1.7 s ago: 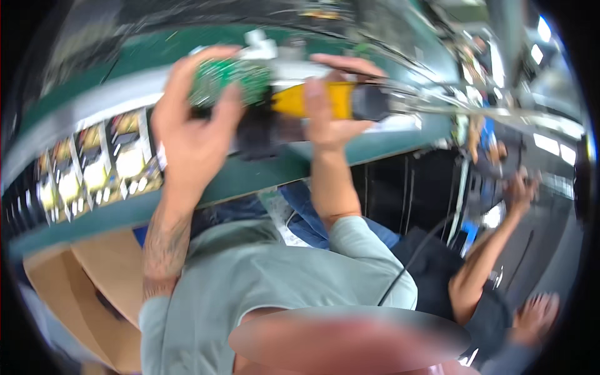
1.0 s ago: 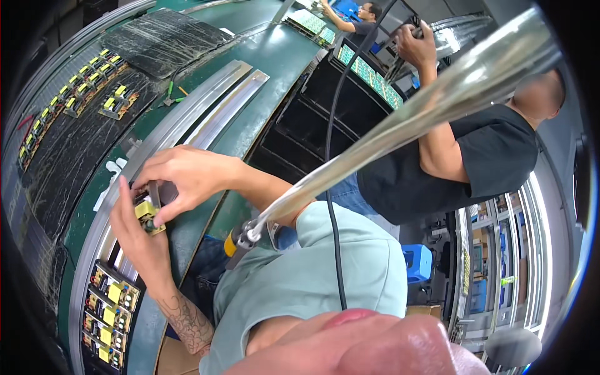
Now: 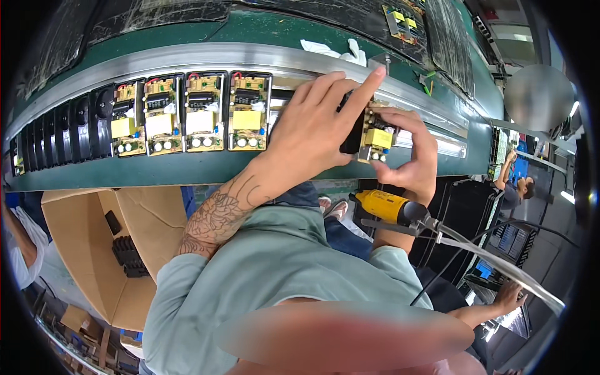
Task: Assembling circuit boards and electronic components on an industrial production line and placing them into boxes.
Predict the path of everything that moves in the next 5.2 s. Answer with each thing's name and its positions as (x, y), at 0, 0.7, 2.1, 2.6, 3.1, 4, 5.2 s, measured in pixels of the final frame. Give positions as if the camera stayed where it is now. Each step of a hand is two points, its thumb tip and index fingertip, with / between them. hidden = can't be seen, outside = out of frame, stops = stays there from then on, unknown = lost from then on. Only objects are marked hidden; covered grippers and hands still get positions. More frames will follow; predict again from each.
circuit board with yellow transformer: (377, 134) (379, 133) hidden hidden (329, 124) (353, 101) (329, 126)
black adapter casing: (352, 127) (356, 129) hidden hidden (316, 122) (322, 121) (321, 129)
left hand: (344, 147)/(382, 73) (338, 144)/(372, 65) (308, 109)/(346, 61) (278, 123)/(322, 52) (295, 123)/(332, 46) (297, 134)/(322, 79) (295, 130)/(345, 60)
right hand: (370, 159)/(375, 115) (374, 154)/(375, 115) (338, 80)/(342, 65) (323, 96)/(325, 65) (329, 125)/(332, 95) (356, 120)/(365, 88) (329, 145)/(335, 113)

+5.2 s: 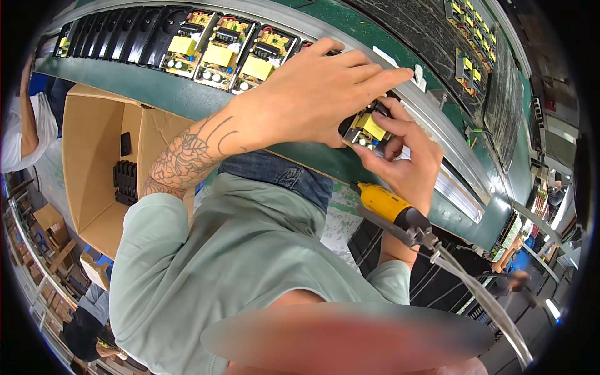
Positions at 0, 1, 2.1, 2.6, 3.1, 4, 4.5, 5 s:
circuit board with yellow transformer: (371, 128) (354, 113) (160, 40) stops
black adapter casing: (364, 126) (355, 115) (163, 41) stops
black casing with fitted board: (262, 62) (268, 61) (135, 38) stops
black casing with fitted board: (223, 53) (229, 53) (115, 38) stops
black casing with fitted board: (187, 44) (193, 46) (100, 39) stops
bunch of black adapter casings: (127, 178) (127, 178) (127, 178) (127, 178) (129, 176) (95, 127) (358, 89) (340, 96)
left hand: (338, 122)/(407, 75) (332, 129)/(388, 93) (120, 116)/(108, 100) (151, 199)/(135, 196) (149, 176)/(134, 161) (83, 145)/(90, 114) (284, 46)/(316, 38) (310, 59)/(292, 51)
right hand: (363, 149)/(380, 121) (405, 147)/(416, 124) (399, 141)/(403, 126) (477, 135)/(470, 128) (467, 131)/(459, 121) (406, 118)/(442, 70) (359, 128)/(432, 101) (362, 89)/(385, 90)

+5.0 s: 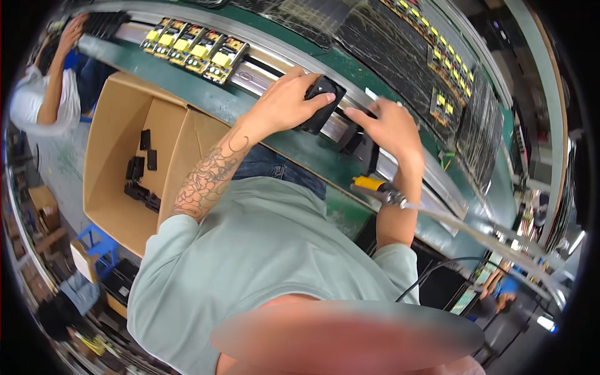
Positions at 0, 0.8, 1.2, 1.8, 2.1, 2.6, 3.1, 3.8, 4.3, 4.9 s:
bunch of black adapter casings: (339, 120) (318, 102) (319, 98) (317, 107) (289, 90) (219, 56) stops
bunch of black adapter casings: (142, 200) (142, 200) (142, 200) (142, 200) (142, 200) (156, 203) (165, 205) (126, 170) (327, 126) (325, 99)
left hand: (323, 94)/(310, 87) (273, 73)/(269, 67) (282, 86)/(281, 72) (248, 73)/(246, 47) (268, 103)/(269, 83) (159, 164)/(151, 159) (168, 195)/(155, 201) (130, 178)/(131, 174) (320, 124)/(346, 131) (300, 138)/(314, 162)
right hand: (355, 117)/(371, 120) (362, 111)/(383, 102) (335, 137)/(347, 81) (349, 161)/(364, 119) (323, 141)/(334, 99) (264, 97)/(268, 55) (365, 100)/(369, 91) (352, 104)/(360, 84) (306, 159)/(346, 97) (330, 134)/(341, 79)

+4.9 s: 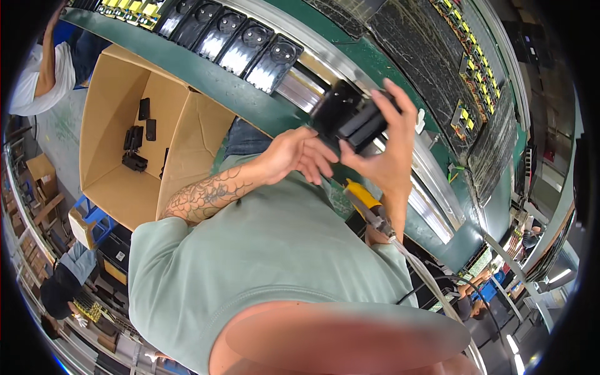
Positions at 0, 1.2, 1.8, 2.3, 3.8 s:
bunch of black adapter casings: (352, 117) (359, 127) (354, 126) stops
bunch of black adapter casings: (133, 138) (133, 138) (133, 138) (138, 135) (402, 184)
left hand: (313, 137)/(325, 164) (347, 153)/(364, 123) (135, 142)/(130, 139) (147, 138)/(133, 130) (382, 116)/(396, 126)
right hand: (346, 142)/(372, 89) (346, 170)/(367, 114) (435, 143)/(444, 129) (447, 143)/(450, 130) (417, 231)/(420, 221)

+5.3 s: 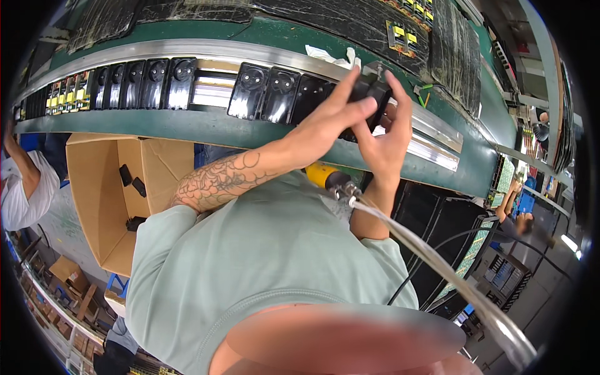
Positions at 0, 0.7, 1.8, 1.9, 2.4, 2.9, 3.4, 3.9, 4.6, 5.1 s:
bunch of black adapter casings: (281, 96) (282, 95) (217, 88) stops
bunch of black adapter casings: (367, 101) (367, 122) (352, 114) stops
black adapter casing: (140, 187) (140, 187) (140, 187) (140, 187) (148, 184) (159, 192) (151, 194) (317, 120) (354, 121) (399, 136)
black adapter casing: (126, 174) (126, 174) (126, 174) (126, 174) (126, 174) (132, 186) (94, 159) (433, 140) (409, 137) (418, 143)
left hand: (359, 103)/(363, 84) (296, 119)/(311, 91) (239, 128)/(242, 113) (137, 136)/(132, 126) (147, 181)/(129, 193) (146, 187)/(137, 192) (122, 181)/(133, 142) (352, 104)/(364, 80) (369, 112)/(370, 101) (312, 118)/(317, 102)
right hand: (360, 114)/(388, 81) (411, 125)/(427, 117) (426, 132)/(420, 131) (439, 142)/(433, 140) (434, 135)/(437, 132) (418, 137)/(425, 134) (450, 96)/(457, 89) (420, 151)/(433, 142) (407, 153)/(423, 142) (415, 137)/(416, 139)

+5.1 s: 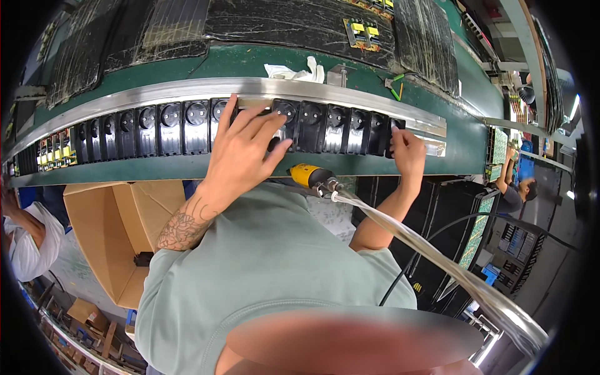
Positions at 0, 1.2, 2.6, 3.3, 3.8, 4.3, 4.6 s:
circuit board pair with yellow transformers: (363, 35) (334, 18) (343, 13) (342, 19) (346, 11) stops
left hand: (280, 139)/(282, 122) (324, 214)/(322, 219) (306, 232)/(307, 229) (282, 245)/(287, 249) (300, 247)/(311, 244) (279, 262)/(314, 245) (230, 301)/(240, 299)
right hand: (394, 132)/(396, 133) (326, 26)/(330, 6) (335, 14)/(338, 1) (336, 12)/(336, 2) (371, 0)/(365, 4) (320, 19)/(313, 21) outside

